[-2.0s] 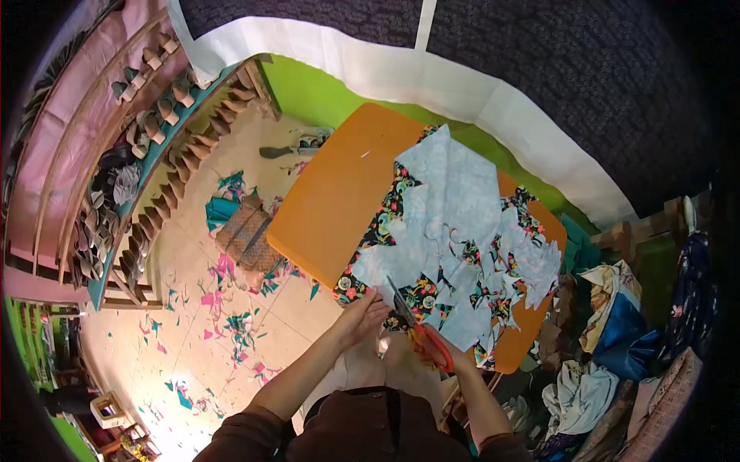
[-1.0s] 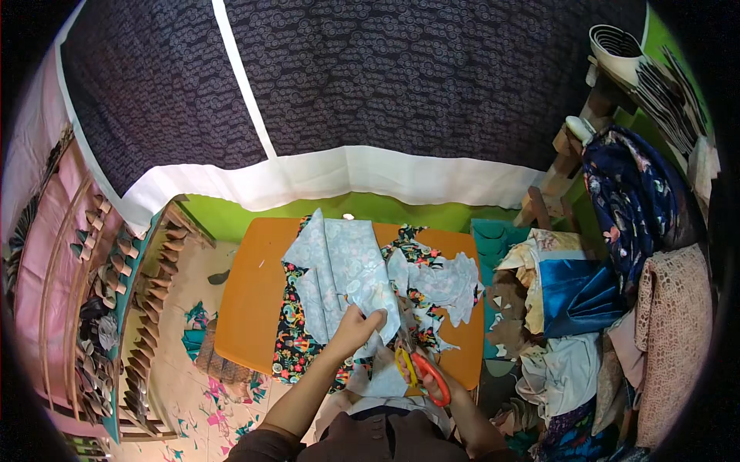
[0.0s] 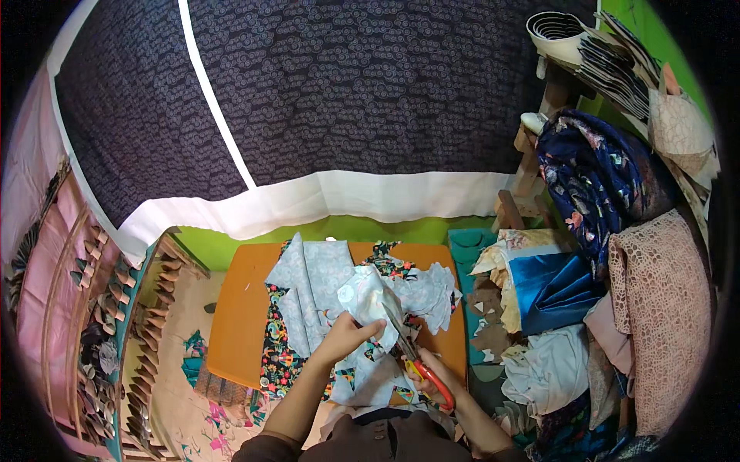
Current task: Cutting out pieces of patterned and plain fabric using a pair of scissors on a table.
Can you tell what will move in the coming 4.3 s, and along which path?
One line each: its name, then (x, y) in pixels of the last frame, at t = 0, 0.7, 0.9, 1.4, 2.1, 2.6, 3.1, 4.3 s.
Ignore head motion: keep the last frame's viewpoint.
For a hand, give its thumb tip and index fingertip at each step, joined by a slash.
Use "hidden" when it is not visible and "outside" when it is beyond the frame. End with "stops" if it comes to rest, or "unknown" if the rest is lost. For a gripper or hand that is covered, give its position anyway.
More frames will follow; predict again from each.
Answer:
small pale blue fabric piece: (368, 300) (374, 297) (382, 301) (386, 304) (386, 317) (388, 321) (378, 322) (369, 308)
left hand: (385, 326)/(380, 309) (393, 321)/(387, 299) (403, 329)/(398, 304) (380, 303)/(381, 300) (386, 313)/(385, 312) (387, 318)/(388, 316) (379, 316)/(377, 313) (374, 320)/(369, 321)
right hand: (425, 355)/(402, 359) (427, 363)/(405, 355) (429, 364)/(408, 352) (425, 362)/(411, 355) (413, 374)/(401, 355) (410, 376)/(397, 363) (400, 375)/(400, 357) (408, 374)/(391, 371)

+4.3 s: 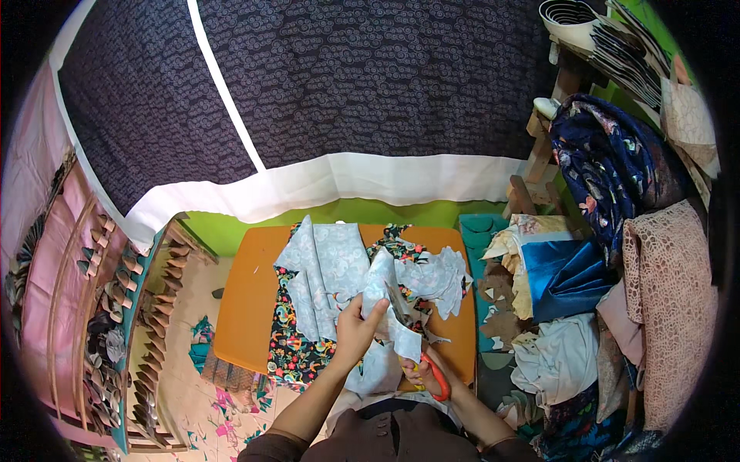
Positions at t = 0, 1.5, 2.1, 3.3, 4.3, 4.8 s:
scissors with red and yellow handles: (424, 362) (421, 350) (423, 351) (430, 346) (443, 349) (434, 352)
small pale blue fabric piece: (380, 289) (395, 283) (397, 282) (403, 289) (410, 306) (398, 313)
left hand: (385, 301)/(381, 302) (398, 300)/(396, 303) (400, 300)/(397, 305) (408, 306)/(405, 302) (396, 313)/(396, 314) (395, 325)/(387, 300)
right hand: (419, 358)/(401, 354) (415, 363)/(410, 345) (427, 363)/(408, 344) (432, 361)/(420, 335) (449, 361)/(433, 345) (441, 367)/(422, 352)

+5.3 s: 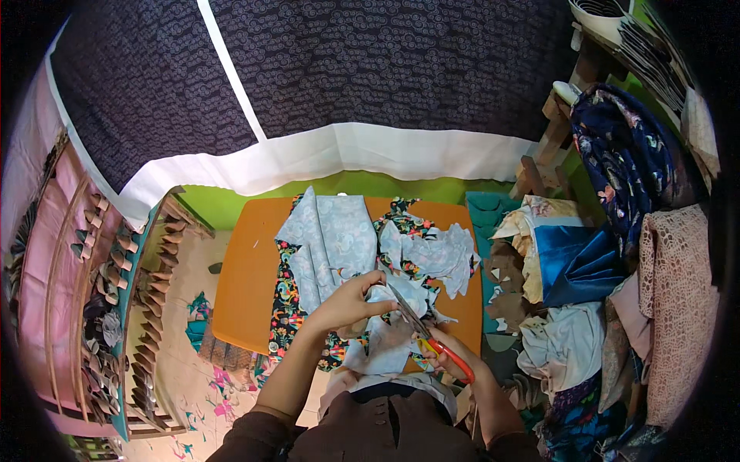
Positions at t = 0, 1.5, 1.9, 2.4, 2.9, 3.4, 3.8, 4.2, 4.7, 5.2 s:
scissors with red and yellow handles: (429, 338) (329, 333) (338, 322) (366, 300) (344, 283) (359, 270) (357, 275) (358, 202) (344, 166) (302, 211)
small pale blue fabric piece: (397, 298) (306, 302) (318, 296) (316, 299) (310, 301) (321, 297) (322, 260) (322, 244) (306, 216) (225, 142)
large black floral fabric with pale blue back: (331, 263) (212, 295) stops
left hand: (396, 307)/(393, 289) (310, 306)/(313, 304) (319, 281)/(325, 282) (319, 279)/(331, 277) (314, 286)/(325, 290) (311, 283)/(316, 292) (294, 258)/(311, 252) (271, 219)/(307, 235) (294, 211)/(306, 216) (243, 155)/(243, 139)
right hand: (441, 353)/(416, 336) (357, 341)/(322, 350) (358, 322)/(322, 327) (343, 300)/(353, 290) (318, 299)/(332, 283) (332, 282)/(346, 268) (341, 268)/(344, 274) (344, 226)/(339, 208) (325, 183)/(331, 173) (283, 236)/(301, 191)

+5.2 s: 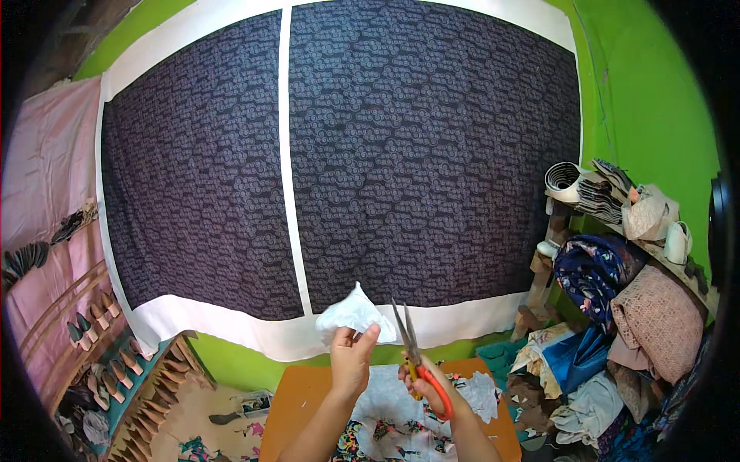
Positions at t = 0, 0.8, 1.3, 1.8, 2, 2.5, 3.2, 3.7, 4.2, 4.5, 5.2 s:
scissors with red and yellow handles: (416, 366) (416, 390) (417, 389) (421, 393) (421, 395) (424, 400) (424, 406) (424, 410) (436, 382) (423, 385) (426, 394)
small pale blue fabric piece: (354, 316) (353, 330) (351, 338) (352, 343) (348, 345) (356, 346) (356, 348) (364, 355) (392, 381) (390, 386) (383, 374)
left hand: (375, 328)/(368, 316) (391, 343)/(376, 334) (394, 349)/(389, 348) (395, 353)/(388, 350) (394, 355)/(386, 350) (399, 368)/(388, 366) (398, 378)/(387, 374) (398, 388)/(379, 389) (410, 418)/(393, 416) (409, 423)/(402, 417) (394, 384)/(392, 388)
right hand: (413, 381)/(405, 354) (428, 400)/(398, 377) (426, 397)/(402, 381) (430, 404)/(405, 383) (432, 402)/(406, 388) (430, 407)/(410, 394) (435, 411)/(407, 405) (425, 417)/(408, 411) (424, 386)/(421, 376) (408, 393)/(406, 383) (414, 407)/(411, 388)

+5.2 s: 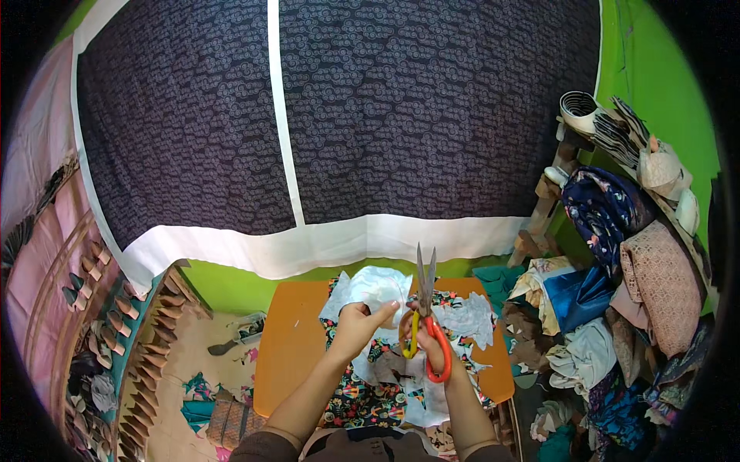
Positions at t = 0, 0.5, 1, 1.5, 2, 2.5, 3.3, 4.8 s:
scissors with red and yellow handles: (425, 316) (409, 341) (409, 342) (413, 342) (414, 344) (416, 345) (421, 348) (419, 354)
small pale blue fabric piece: (379, 291) (365, 285) (362, 287) (367, 284) (368, 286) (366, 284) (375, 288) (368, 299)
left hand: (392, 304)/(388, 308) (389, 295)/(385, 295) (389, 293)/(384, 297) (389, 297)/(383, 289) (390, 307)/(377, 302) (388, 297)/(381, 290) (396, 299)/(376, 271) (385, 322)/(362, 258)
right hand: (413, 332)/(408, 308) (406, 360)/(394, 330) (416, 353)/(393, 334) (421, 360)/(395, 334) (424, 357)/(396, 339) (425, 357)/(401, 339) (429, 360)/(404, 347) (433, 355)/(401, 354)

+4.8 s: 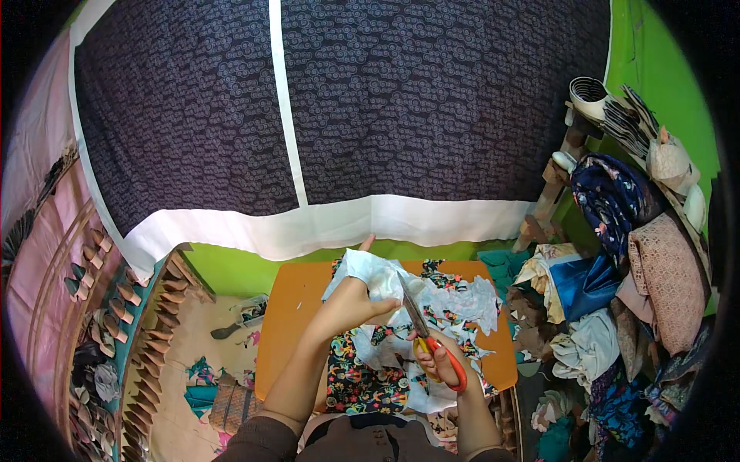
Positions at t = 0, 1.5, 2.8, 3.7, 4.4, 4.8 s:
scissors with red and yellow handles: (427, 340) (425, 341) (425, 342) (426, 342) (433, 338) (438, 320)
small pale blue fabric piece: (376, 281) (386, 291) (389, 293) (394, 302) (395, 303) (400, 309)
left hand: (393, 305)/(370, 238) (394, 301)/(366, 241) (398, 299)/(363, 244) (400, 309)/(370, 244) (402, 315)/(374, 250) (412, 316)/(382, 265)
right hand: (442, 341)/(408, 339) (433, 360)/(411, 341) (441, 354)/(408, 340) (434, 356)/(411, 340) (448, 347)/(418, 334) (414, 333)/(425, 311)

